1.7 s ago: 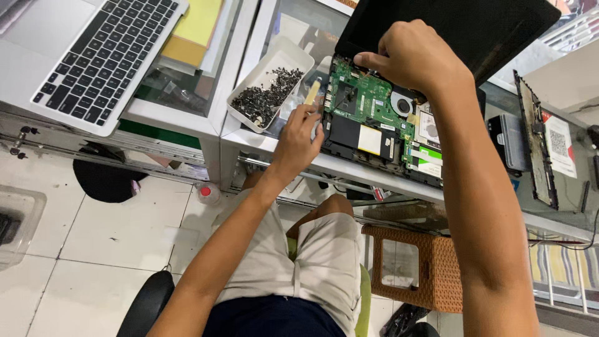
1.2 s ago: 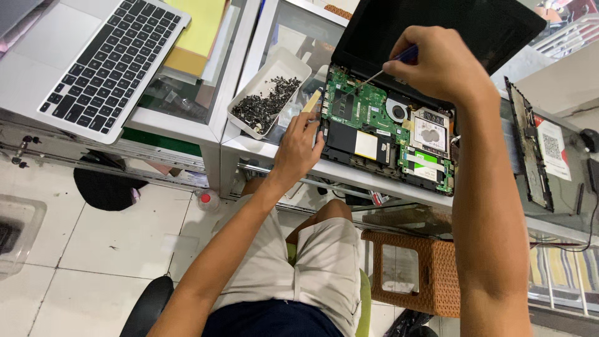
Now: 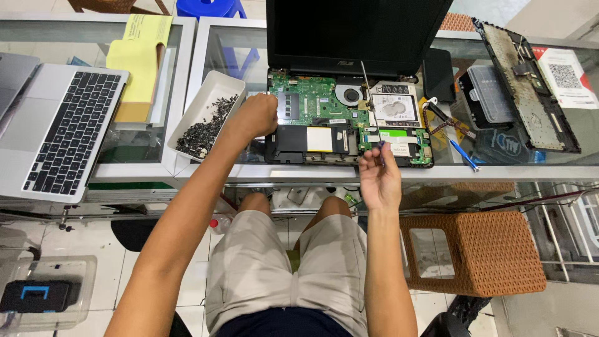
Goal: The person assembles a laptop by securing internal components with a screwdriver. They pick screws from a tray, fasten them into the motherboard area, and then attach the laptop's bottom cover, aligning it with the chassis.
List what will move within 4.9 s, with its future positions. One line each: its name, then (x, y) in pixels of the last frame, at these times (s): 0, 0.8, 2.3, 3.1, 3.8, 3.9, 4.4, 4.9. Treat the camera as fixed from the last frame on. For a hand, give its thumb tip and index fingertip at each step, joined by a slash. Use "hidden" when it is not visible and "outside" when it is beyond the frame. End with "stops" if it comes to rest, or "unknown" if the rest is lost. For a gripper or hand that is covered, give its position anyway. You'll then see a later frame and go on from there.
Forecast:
blue-handled screwdriver: (374, 114) (363, 108) (359, 111) (380, 132) (340, 192) (339, 199) (394, 216) (398, 176)
left hand: (271, 117)/(267, 116) (275, 128)/(269, 120) (274, 124)/(272, 115) (319, 121)/(316, 134) (294, 152)/(301, 156) (291, 159)/(295, 163) (340, 176)/(348, 173) (345, 174)/(352, 162)
right hand: (386, 146)/(381, 148) (381, 138)/(378, 142) (380, 140)/(377, 144) (401, 154)/(398, 154) (365, 212)/(364, 207) (360, 218)/(360, 214) (417, 235)/(422, 234) (414, 179)/(420, 181)

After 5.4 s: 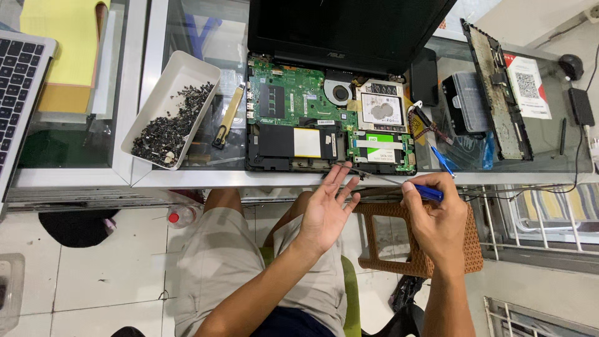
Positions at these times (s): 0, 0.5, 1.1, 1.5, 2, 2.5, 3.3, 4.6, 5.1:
blue-handled screwdriver: (395, 183) (391, 162) (372, 130) (373, 133) (371, 133) (367, 139) (475, 150) (386, 188) (391, 171)
left hand: (336, 186)/(339, 164) (332, 186)/(339, 166) (361, 150)/(367, 136) (362, 141)/(367, 140) (362, 148)/(366, 149) (329, 162)/(327, 157) (331, 157)/(327, 157) (344, 168)/(335, 150) (343, 165)/(335, 150)
right hand: (408, 183)/(412, 184) (397, 162)/(401, 150) (371, 127)/(390, 125) (376, 134)/(381, 123) (374, 136)/(380, 129) (371, 133)/(390, 135) (495, 161)/(493, 165) (408, 196)/(414, 196) (395, 177)/(396, 167)

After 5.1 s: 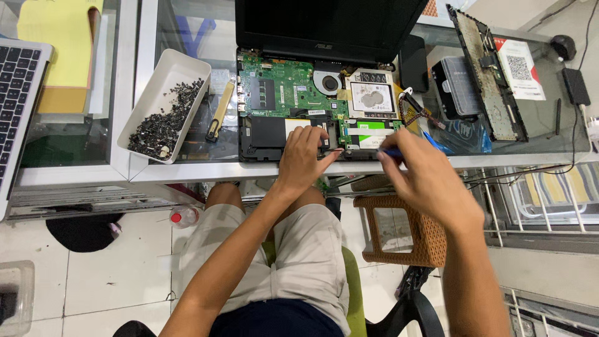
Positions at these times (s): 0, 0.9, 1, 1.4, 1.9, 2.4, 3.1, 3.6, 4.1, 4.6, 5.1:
blue-handled screwdriver: (377, 153) (355, 123) (357, 120) (359, 121) (354, 122) (346, 128) (358, 125) (353, 119) (360, 133) (454, 147) (347, 164)
left hand: (335, 153)/(326, 139) (350, 132)/(345, 131) (348, 130)/(353, 130) (350, 130)/(354, 130) (349, 130)/(356, 127) (322, 151)/(322, 148) (323, 151)/(321, 148) (325, 150)/(321, 147) (326, 150)/(322, 149) (321, 138)/(317, 141) (156, 94)/(160, 86)
right hand: (381, 158)/(382, 148) (342, 127)/(367, 112) (352, 128)/(360, 109) (356, 126)/(359, 110) (358, 121)/(363, 113) (343, 113)/(356, 109) (356, 127)/(347, 107) (355, 111)/(355, 104) (367, 118)/(362, 114) (475, 169)/(468, 152) (346, 194)/(340, 189)

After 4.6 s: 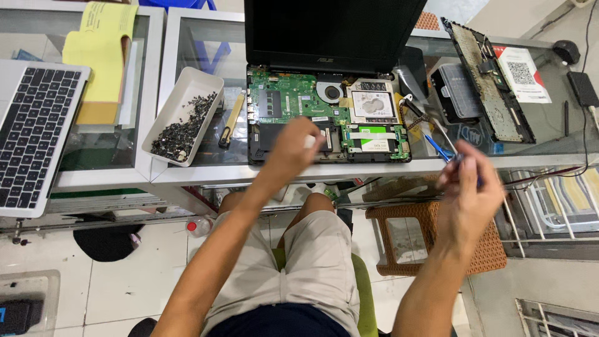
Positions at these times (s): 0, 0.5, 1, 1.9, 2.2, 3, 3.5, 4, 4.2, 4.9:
blue-handled screwdriver: (447, 140) (348, 162) (333, 166) (325, 173) (333, 176) (344, 185) (350, 186) (334, 209) (333, 217) (351, 214)
left hand: (324, 140)/(320, 142) (177, 106)/(181, 99) (192, 99)/(194, 96) (187, 109)/(183, 104) (190, 99)/(187, 97) (181, 99)/(188, 101) (185, 93)/(181, 92) (277, 157)/(283, 165) (295, 160)/(302, 167) (320, 169)/(322, 173)
right hand: (468, 159)/(461, 145) (348, 191)/(343, 186) (335, 192)/(331, 190) (331, 200)/(326, 197) (336, 202)/(332, 201) (346, 209)/(342, 207) (351, 213)/(346, 210) (347, 235)/(340, 230) (348, 242)/(343, 233) (370, 243)/(367, 232)

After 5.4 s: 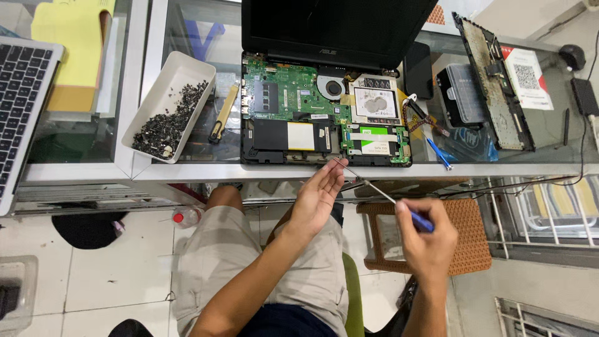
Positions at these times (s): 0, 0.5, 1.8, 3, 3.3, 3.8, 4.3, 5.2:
blue-handled screwdriver: (386, 196) (384, 165) (349, 129) (352, 126) (362, 127) (360, 128) (379, 125) (286, 176)
left hand: (327, 169)/(336, 161) (329, 172)/(332, 157) (361, 137)/(355, 131) (313, 140)/(330, 126) (271, 153)/(279, 146) (280, 180)/(277, 151) (270, 173)/(252, 138) (256, 176)/(257, 140)
right hand: (401, 206)/(405, 207) (390, 166)/(395, 166) (343, 126)/(387, 128) (353, 121)/(377, 126) (363, 128)/(374, 123) (356, 132)/(362, 127) (376, 127)/(383, 126) (310, 163)/(292, 143)

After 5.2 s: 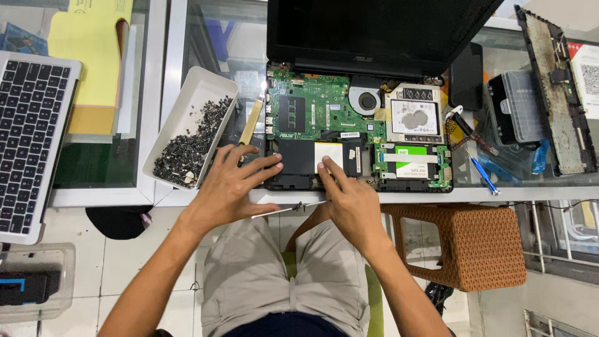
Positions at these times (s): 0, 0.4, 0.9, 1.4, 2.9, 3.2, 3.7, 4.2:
blue-handled screwdriver: (311, 204) (308, 206) (304, 197) (322, 200) (403, 190) (503, 153) (524, 177) (520, 179)
left hand: (279, 206)/(281, 169) (276, 204)/(281, 166) (297, 207)/(299, 154) (308, 204)/(323, 160) (336, 220)/(333, 163) (329, 190)/(322, 159) (333, 195)/(325, 164) (331, 194)/(322, 166)
right hand: (337, 190)/(319, 168) (335, 185)/(316, 167) (326, 184)/(319, 159) (323, 196)/(334, 161) (422, 190)/(404, 182) (506, 170)/(505, 163) (536, 201)/(535, 192) (522, 181)/(526, 182)

